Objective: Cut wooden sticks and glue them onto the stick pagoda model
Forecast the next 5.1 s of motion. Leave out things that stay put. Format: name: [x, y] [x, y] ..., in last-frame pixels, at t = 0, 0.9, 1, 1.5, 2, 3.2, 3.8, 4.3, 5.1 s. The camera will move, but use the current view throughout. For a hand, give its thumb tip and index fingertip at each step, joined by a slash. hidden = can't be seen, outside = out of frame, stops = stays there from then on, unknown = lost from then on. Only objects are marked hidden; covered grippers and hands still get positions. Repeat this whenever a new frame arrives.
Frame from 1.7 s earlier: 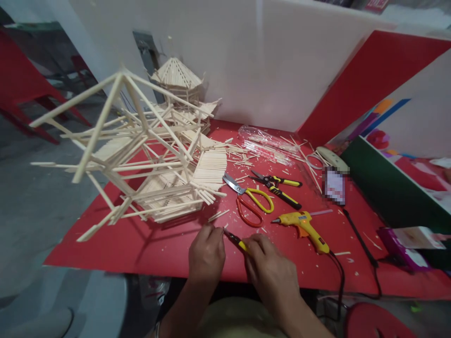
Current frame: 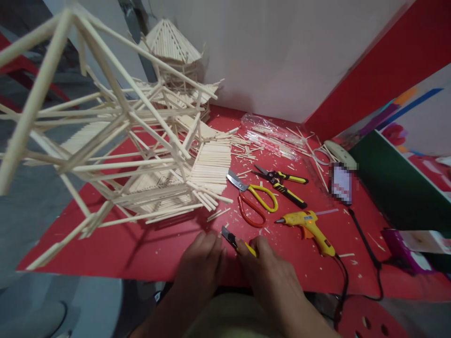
yellow utility knife: [246, 248] [246, 246] [247, 246] [247, 246] [248, 244] [246, 246] [247, 244] [246, 237] [243, 241]
left hand: [223, 250]/[225, 243] [219, 243]/[224, 239] [219, 243]/[223, 239] [216, 249]/[224, 237] [215, 249]/[224, 240] [219, 247]/[226, 240] [218, 249]/[225, 238] [218, 246]/[224, 241] [217, 239]/[223, 246]
right hand: [249, 258]/[238, 242] [244, 254]/[239, 241] [245, 254]/[239, 242] [250, 255]/[239, 239] [253, 257]/[238, 237] [247, 257]/[238, 239] [248, 253]/[236, 237] [254, 247]/[243, 228] [254, 248]/[240, 231]

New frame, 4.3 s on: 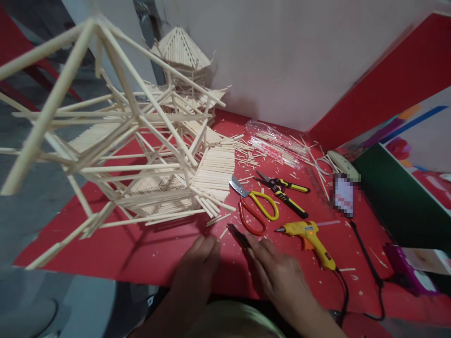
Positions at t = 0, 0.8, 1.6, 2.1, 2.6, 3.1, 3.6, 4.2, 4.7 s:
yellow utility knife: [245, 245] [242, 248] [242, 248] [241, 248] [241, 248] [241, 247] [242, 249] [249, 261] [244, 257]
left hand: [217, 252]/[223, 247] [216, 245]/[221, 252] [220, 245]/[221, 253] stops

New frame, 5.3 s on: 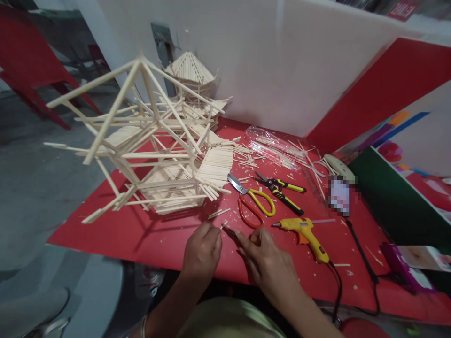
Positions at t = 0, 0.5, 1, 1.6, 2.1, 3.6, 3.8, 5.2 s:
yellow utility knife: [238, 239] [245, 244] [245, 243] [246, 235] [254, 225] [322, 223] [268, 245] [242, 245]
short wooden stick: [223, 226] [223, 226] [223, 224] [224, 225] [234, 242] [211, 291] [207, 275] [207, 232]
left hand: [218, 233]/[223, 241] [218, 233]/[224, 240] [218, 232]/[223, 243] [217, 232]/[221, 239] [236, 242]/[235, 248] [222, 315]/[226, 314] [220, 292]/[225, 274] [216, 236]/[213, 225]
right hand: [246, 250]/[237, 232] [246, 254]/[236, 234] [247, 254]/[235, 235] [251, 247]/[245, 227] [238, 229]/[237, 223] [318, 230]/[313, 216] [272, 254]/[266, 235] [287, 235]/[285, 224]

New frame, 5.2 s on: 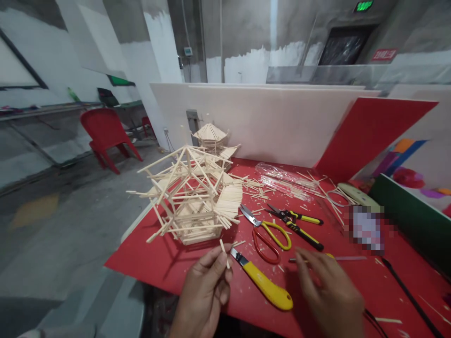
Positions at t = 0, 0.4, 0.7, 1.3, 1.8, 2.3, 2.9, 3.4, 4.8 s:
yellow hot glue gun: [330, 257] [322, 249] [315, 243] [300, 227] [284, 215] [252, 200] [242, 204] [243, 206] [248, 209]
short wooden stick: [225, 253] [219, 236] [219, 229] [220, 226] [222, 225] [218, 223] [213, 226] [213, 228] [215, 225]
left hand: [231, 255]/[229, 249] [225, 236]/[219, 238] [224, 229]/[220, 233] [225, 225]/[220, 234] [225, 225]/[221, 235] [223, 225]/[222, 234] [219, 232]/[218, 239] [218, 234]/[217, 242] [221, 228]/[221, 238]

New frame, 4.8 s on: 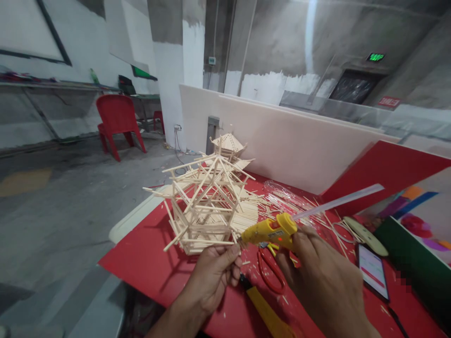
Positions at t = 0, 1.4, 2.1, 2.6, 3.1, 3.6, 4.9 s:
yellow hot glue gun: [278, 232] [293, 240] [295, 241] [295, 242] [294, 242] [287, 238] [299, 234]
left hand: [244, 245]/[237, 255] [246, 242]/[238, 255] [238, 236]/[232, 239] [236, 233]/[229, 236] [237, 232]/[230, 235] [237, 232]/[231, 236] [233, 236]/[231, 245]
right hand: [286, 241]/[289, 236] [296, 255]/[304, 246] [298, 259]/[307, 245] [297, 259]/[306, 250] [295, 258]/[303, 248] [291, 249]/[297, 240] [292, 250]/[307, 251]

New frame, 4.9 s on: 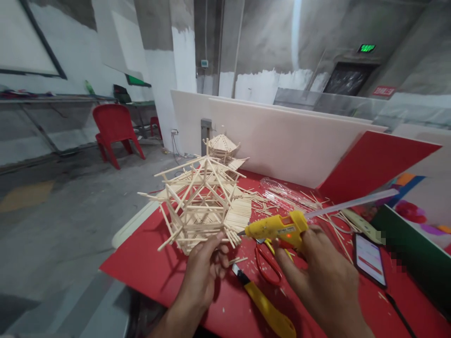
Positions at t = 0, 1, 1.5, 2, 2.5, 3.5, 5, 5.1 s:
yellow hot glue gun: [288, 227] [324, 276] [341, 298] stops
wooden stick: [238, 261] [238, 261] [238, 261] [238, 268] [236, 276] [223, 264] [226, 245] [226, 245]
left hand: [224, 233]/[224, 242] [231, 266]/[232, 265] [224, 263]/[231, 257] [231, 270]/[237, 267] [227, 282]/[229, 286] [226, 261]/[221, 274] [228, 239]/[219, 255] [228, 239]/[219, 254]

